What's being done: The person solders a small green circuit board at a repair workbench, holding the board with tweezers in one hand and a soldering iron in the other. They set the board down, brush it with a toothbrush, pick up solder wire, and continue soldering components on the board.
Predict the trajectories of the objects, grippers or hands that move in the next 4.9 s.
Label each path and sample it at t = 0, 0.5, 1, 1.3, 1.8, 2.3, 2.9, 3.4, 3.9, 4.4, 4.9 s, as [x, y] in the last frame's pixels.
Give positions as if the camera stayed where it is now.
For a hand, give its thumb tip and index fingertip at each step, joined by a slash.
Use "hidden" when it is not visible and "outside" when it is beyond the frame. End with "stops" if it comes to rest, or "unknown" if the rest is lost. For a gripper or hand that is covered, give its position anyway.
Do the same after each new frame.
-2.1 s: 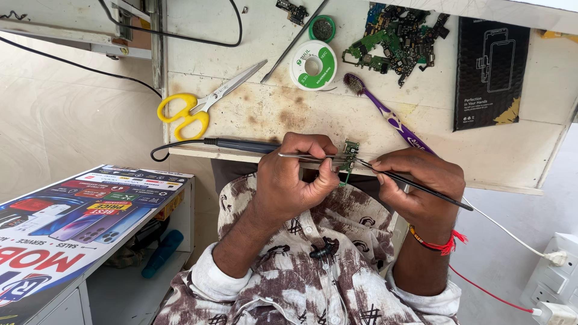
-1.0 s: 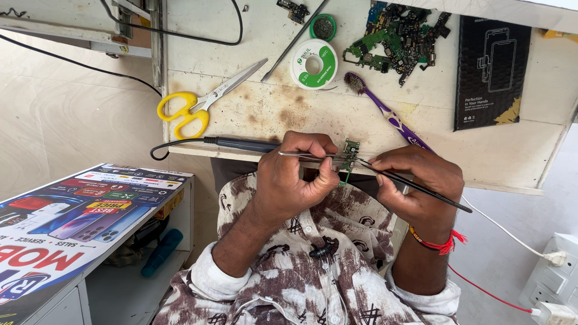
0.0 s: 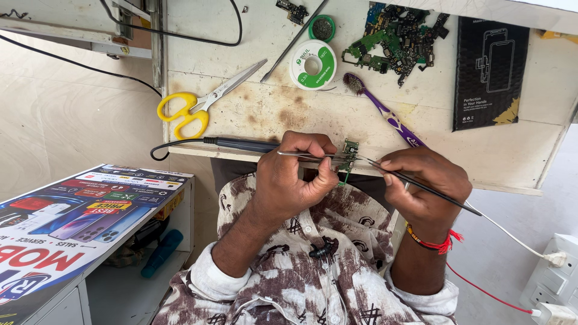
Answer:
black tweezers: [419, 185] [445, 179] [472, 163] [430, 175] [413, 175] [419, 180] [418, 201] [427, 210] [427, 212] [411, 220] [419, 186]
right hand: [385, 172]/[391, 161] [419, 170]/[418, 162] [459, 162]/[450, 157] [398, 159]/[402, 154] [385, 163]/[390, 150] [391, 162]/[396, 151] [390, 182]/[399, 172] [398, 188]/[406, 183] [399, 187]/[405, 182] [393, 193]/[402, 188] [392, 176]/[398, 163]

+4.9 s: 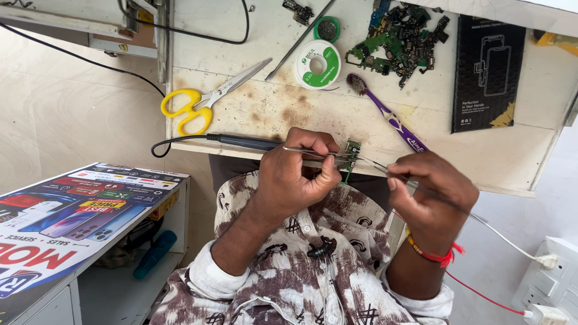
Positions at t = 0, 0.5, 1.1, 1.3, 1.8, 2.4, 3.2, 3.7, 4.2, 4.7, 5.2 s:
black tweezers: [417, 187] [417, 185] [415, 187] [417, 188] [416, 189] [418, 189] [412, 195] [413, 192] [415, 192] [404, 204] [395, 206]
right hand: [391, 177]/[396, 164] [382, 176]/[387, 162] [381, 177]/[385, 164] [382, 176]/[388, 166] [379, 177]/[385, 165] [382, 178]/[389, 167] [377, 177]/[383, 170] [377, 176]/[383, 168] [379, 177]/[384, 169] [372, 182]/[380, 174] [372, 179]/[378, 177]

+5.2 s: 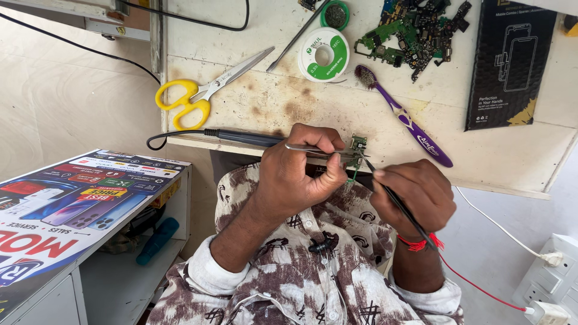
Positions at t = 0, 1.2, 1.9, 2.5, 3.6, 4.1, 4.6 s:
small green circuit board: [356, 157] [355, 158] [357, 157] [382, 139] stops
silver tweezers: [325, 151] [323, 149] [318, 151] [320, 149] [294, 136] [300, 101] [300, 101]
black tweezers: [400, 203] [411, 212] [412, 195] [444, 195] [446, 202] [440, 196] [414, 199]
left hand: [343, 156]/[324, 146] [335, 153]/[320, 141] [335, 152]/[320, 142] [336, 148]/[322, 139] [293, 135]/[276, 124] [270, 123]/[234, 97] [268, 150]/[258, 127]
right hand: [377, 175]/[383, 172] [394, 186]/[405, 186] [387, 175]/[397, 168] [437, 176]/[443, 171] [455, 214]/[467, 197] [450, 204]/[456, 190] [404, 203]/[421, 204]

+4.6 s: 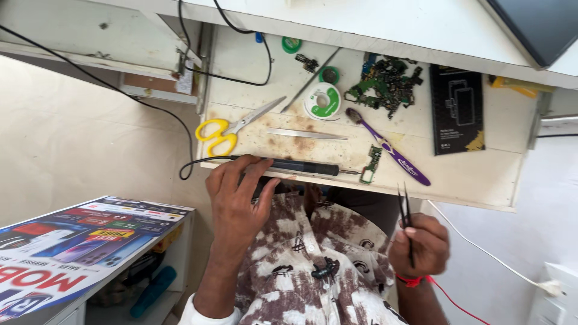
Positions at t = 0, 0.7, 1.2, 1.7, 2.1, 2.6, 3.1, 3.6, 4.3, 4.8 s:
black tweezers: [407, 226] [418, 238] [441, 239] [447, 212] [501, 239] [473, 237] [449, 241] hidden hidden hidden
left hand: [275, 182]/[268, 161] [284, 185]/[279, 170] [300, 211]/[296, 211] [307, 216]/[304, 214] [307, 215]/[305, 212] [312, 216]/[311, 214] [314, 215]/[313, 212] [333, 201]/[333, 185] [328, 188]/[326, 168] [309, 212]/[309, 197]
right hand: [398, 230]/[414, 230] [416, 237]/[423, 238] [441, 228]/[444, 236] [450, 203]/[443, 206] [506, 227]/[493, 238] [471, 221]/[460, 229] [457, 231]/[448, 225] [383, 219]/[385, 218] [386, 204]/[381, 216] [353, 234]/[347, 238]

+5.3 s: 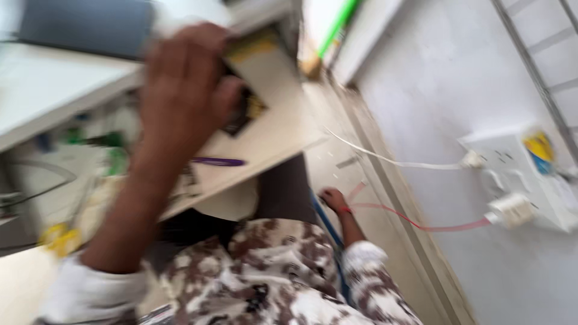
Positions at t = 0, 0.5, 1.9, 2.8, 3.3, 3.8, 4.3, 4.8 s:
black tweezers: hidden [353, 149] [348, 147] [347, 152] [347, 159] [312, 90] [250, 114] [250, 114]
purple toothbrush: [201, 161] [201, 161] [201, 161] [201, 161] [201, 161] [201, 161] [201, 161] [228, 150]
left hand: [237, 84]/[224, 43] [262, 174]/[246, 159] [271, 109]/[268, 115] [236, 109]/[217, 79] [192, 256]/[185, 257] [235, 237]/[230, 232] [187, 219]/[178, 218] [177, 234]/[169, 229]
right hand: [293, 175]/[294, 182] [327, 157]/[328, 158] [342, 141]/[347, 141] [312, 147]/[311, 146] [357, 148]/[363, 143] [322, 97]/[319, 85] [294, 172]/[290, 156] [262, 146]/[261, 140]

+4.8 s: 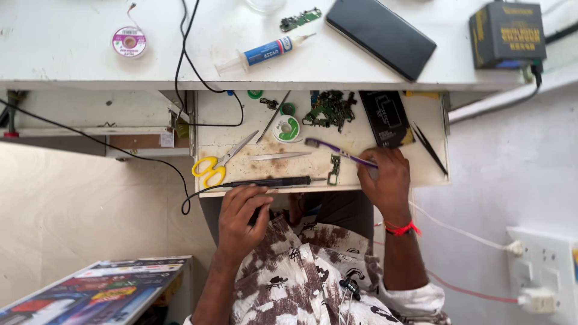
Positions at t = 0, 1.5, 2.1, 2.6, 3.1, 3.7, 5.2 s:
purple toothbrush: [348, 156] [381, 193] [382, 194] [411, 175] [369, 150] [364, 151] [364, 151]
dark soldering iron: [274, 182] [274, 182] [274, 182] [274, 182] [274, 182] [268, 182] [417, 199]
left hand: [267, 204]/[268, 198] [285, 200]/[283, 191] [288, 200]/[287, 191] [269, 196]/[268, 188] [283, 197]/[277, 179] [292, 234]/[291, 222] [306, 205]/[303, 197]
right hand: [361, 163]/[364, 158] [399, 211]/[402, 206] [398, 213]/[398, 206] [421, 190]/[424, 189] [383, 156]/[384, 146] [277, 188]/[277, 172] [412, 199]/[423, 191]

